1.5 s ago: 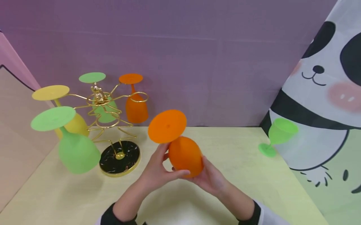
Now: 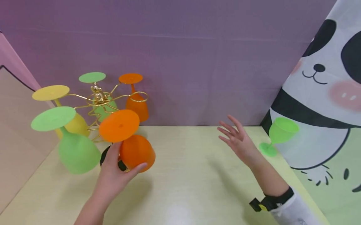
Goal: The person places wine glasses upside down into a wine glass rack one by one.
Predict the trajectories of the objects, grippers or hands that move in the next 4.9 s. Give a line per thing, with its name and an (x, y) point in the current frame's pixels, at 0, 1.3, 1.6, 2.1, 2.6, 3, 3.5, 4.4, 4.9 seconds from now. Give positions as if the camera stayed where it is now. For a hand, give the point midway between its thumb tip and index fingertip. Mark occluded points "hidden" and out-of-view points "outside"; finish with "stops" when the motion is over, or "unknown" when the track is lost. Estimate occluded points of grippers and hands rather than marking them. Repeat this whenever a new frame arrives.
orange plastic wine glass: (133, 146) (111, 143) (112, 141) (116, 136) (120, 136) (122, 137) (121, 139) (119, 141) (118, 144)
left hand: (138, 150) (113, 142) (114, 139) (118, 134) (122, 137) (124, 138) (123, 141) (116, 141) (110, 142)
right hand: (228, 124) (275, 126) stops

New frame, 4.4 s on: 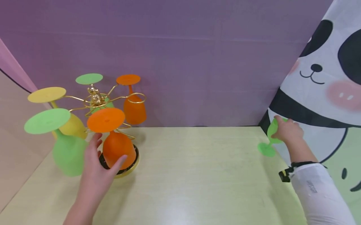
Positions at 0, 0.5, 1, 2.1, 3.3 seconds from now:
left hand: (114, 143) (107, 144) (99, 145) (90, 78) unknown

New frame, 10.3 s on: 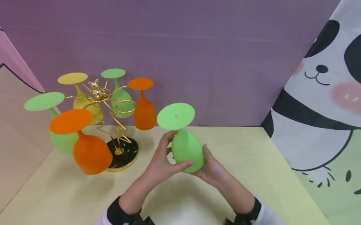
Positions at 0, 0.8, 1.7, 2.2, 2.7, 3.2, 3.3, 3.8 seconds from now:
green plastic wine glass: (185, 144) (172, 137) (132, 129) (128, 125) (131, 127) (133, 128) (133, 129) hidden
left hand: (186, 145) (174, 141) (134, 130) (130, 126) (133, 126) (134, 129) (135, 130) unknown
right hand: (195, 142) (195, 144) (222, 131) (235, 130) (240, 129) (244, 130) (245, 130) unknown

